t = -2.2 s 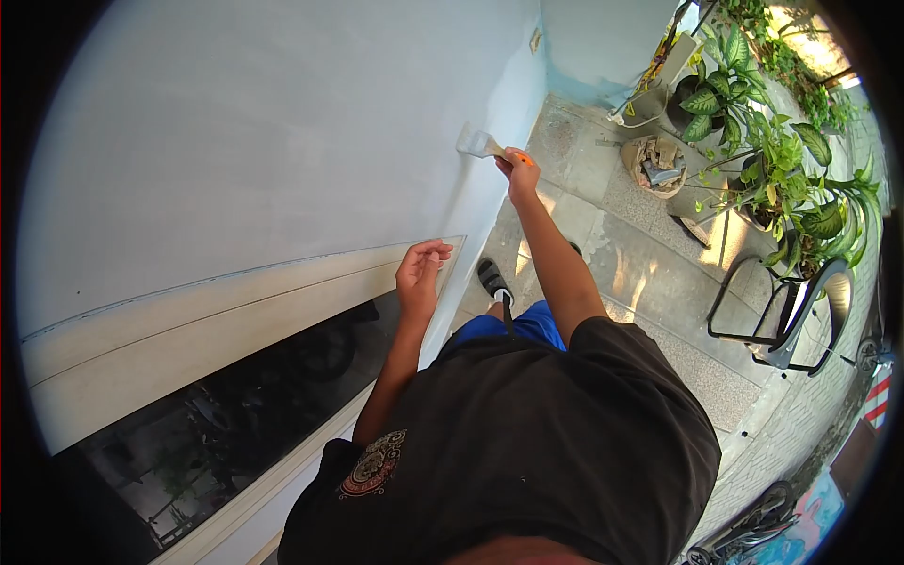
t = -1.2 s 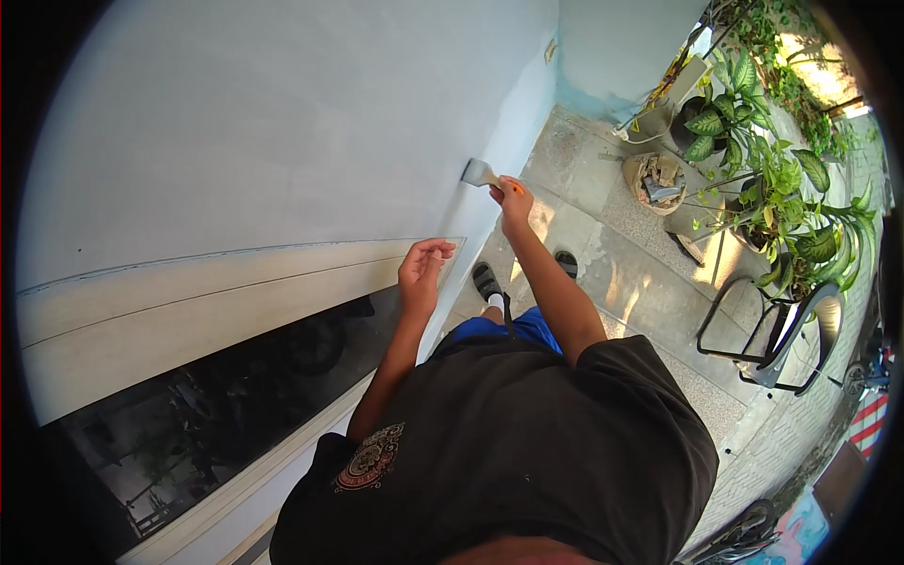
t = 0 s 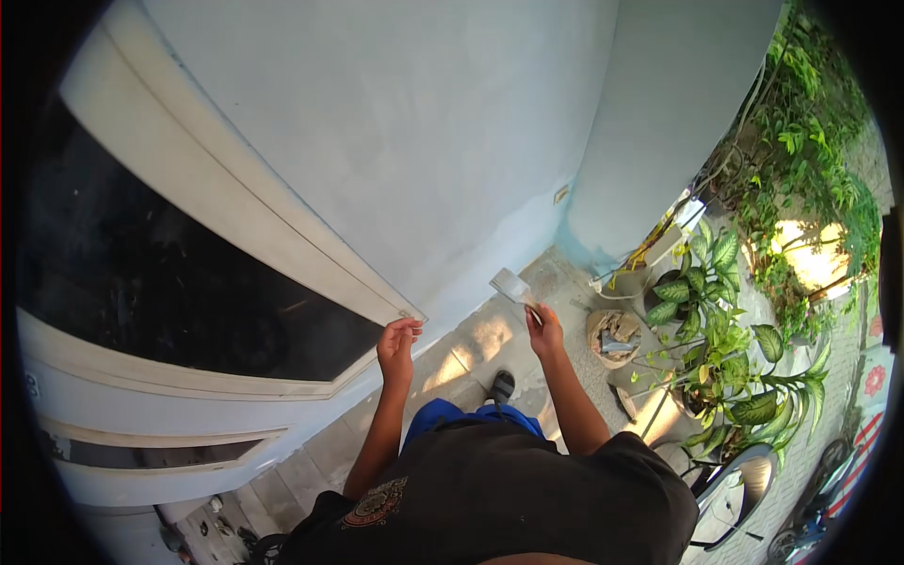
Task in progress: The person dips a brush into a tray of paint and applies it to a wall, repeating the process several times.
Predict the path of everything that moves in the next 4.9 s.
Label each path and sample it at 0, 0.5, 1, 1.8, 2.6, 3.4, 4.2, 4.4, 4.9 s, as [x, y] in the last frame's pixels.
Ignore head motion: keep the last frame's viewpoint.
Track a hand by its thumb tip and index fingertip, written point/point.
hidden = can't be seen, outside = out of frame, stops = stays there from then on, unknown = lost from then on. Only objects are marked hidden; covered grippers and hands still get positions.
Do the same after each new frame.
paintbrush with orange-tipped handle: [523, 297] [580, 374] [587, 426] [681, 497] [704, 524] [741, 546] [728, 502] [725, 493] [718, 490]
left hand: [408, 329]/[412, 322] [424, 415]/[425, 405] [442, 482]/[443, 474] [586, 552]/[587, 547] [626, 562]/[631, 554] [710, 554]/[714, 548] [687, 508]/[683, 499] stops
right hand: [541, 306]/[538, 304] [595, 383]/[595, 379] [607, 435]/[609, 430] [694, 499]/[692, 492] [712, 532]/[712, 528] [744, 553]/[743, 550] [729, 502]/[728, 501] [725, 494]/[725, 492] [719, 489]/[718, 489]

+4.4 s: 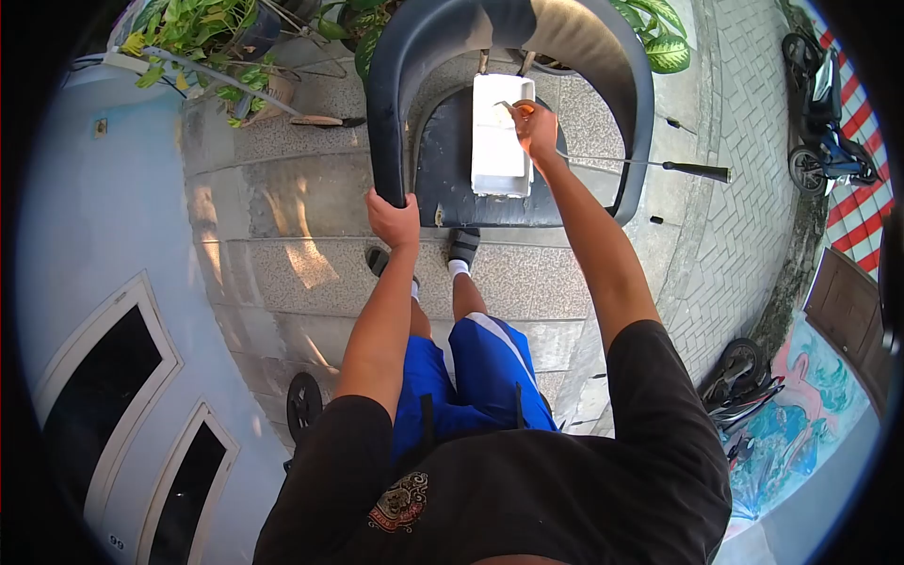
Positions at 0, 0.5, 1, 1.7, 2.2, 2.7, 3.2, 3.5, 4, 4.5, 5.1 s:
paintbrush with orange-tipped handle: [513, 110] [501, 111] [497, 140] [529, 139] [482, 198] [223, 324] [151, 349] [119, 336] [75, 327] [74, 327] [73, 300]
left hand: [404, 194]/[373, 186] [401, 196]/[371, 185] [401, 196]/[371, 184] [401, 196]/[371, 185] [334, 305]/[322, 285] [197, 434]/[179, 425] [184, 467]/[176, 461] [144, 449]/[138, 444] [118, 429]/[114, 425] [98, 415]/[95, 411] [74, 384]/[72, 379]
right hand: [511, 110]/[515, 107] [500, 110]/[504, 109] [503, 150]/[498, 142] [532, 149]/[535, 141] [522, 212]/[512, 202] [240, 327]/[240, 313] [152, 349]/[152, 340] [118, 334]/[120, 328] [72, 322]/[74, 316] [72, 325]/[74, 320] [72, 299]/[74, 294]

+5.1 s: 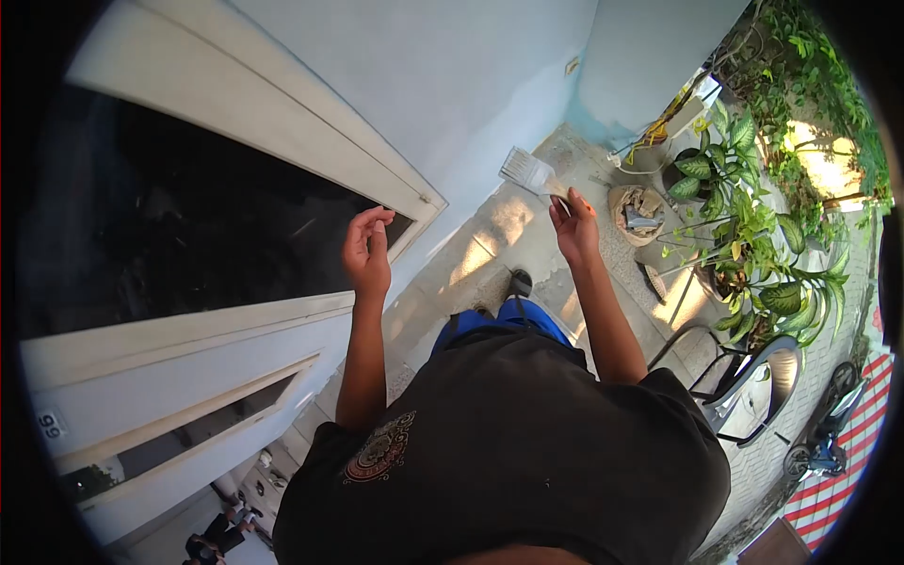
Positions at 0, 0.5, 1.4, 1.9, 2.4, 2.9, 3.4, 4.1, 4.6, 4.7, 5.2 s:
paintbrush with orange-tipped handle: [548, 184] [502, 158] [486, 162] [489, 155] [490, 123] [489, 130] [493, 158] [483, 177] [491, 143] [492, 155] [485, 124]
left hand: [381, 222]/[382, 210] [434, 167]/[438, 159] [428, 176]/[435, 172] unknown
right hand: [574, 196]/[571, 193] [520, 166]/[518, 165] [496, 167]/[495, 167] [498, 160]/[498, 160] [509, 134]/[508, 132] [504, 134]/[503, 134] [502, 160]/[502, 161] [492, 178]/[493, 179] [503, 147]/[502, 146] [503, 157]/[502, 157] [505, 135]/[504, 134]

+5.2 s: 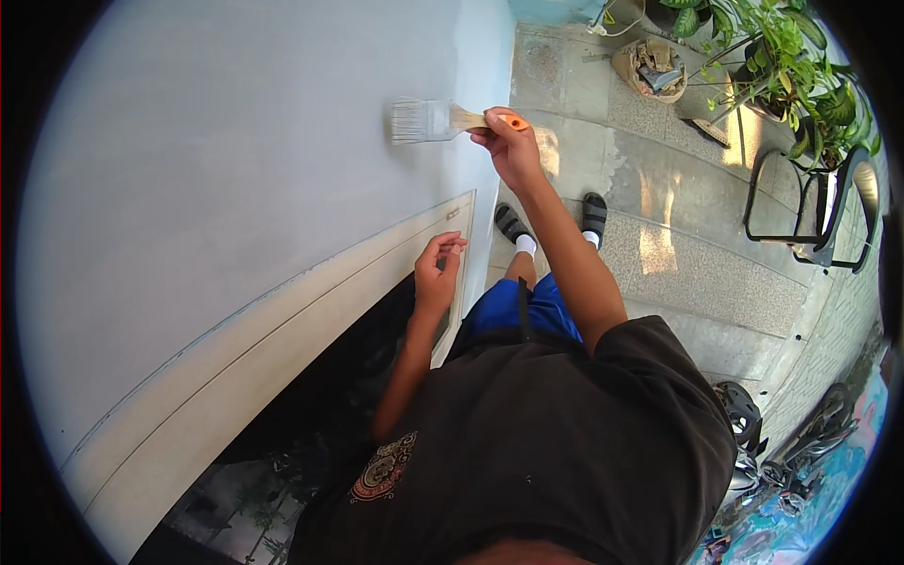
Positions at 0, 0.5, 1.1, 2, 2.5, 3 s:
paintbrush with orange-tipped handle: [458, 120] [486, 133] [478, 143] [505, 163] [662, 188] [820, 316]
right hand: [491, 117]/[488, 114] [494, 128]/[493, 129] [493, 141]/[491, 139] [516, 160]/[517, 158] [681, 204]/[678, 199] [821, 341]/[822, 330]

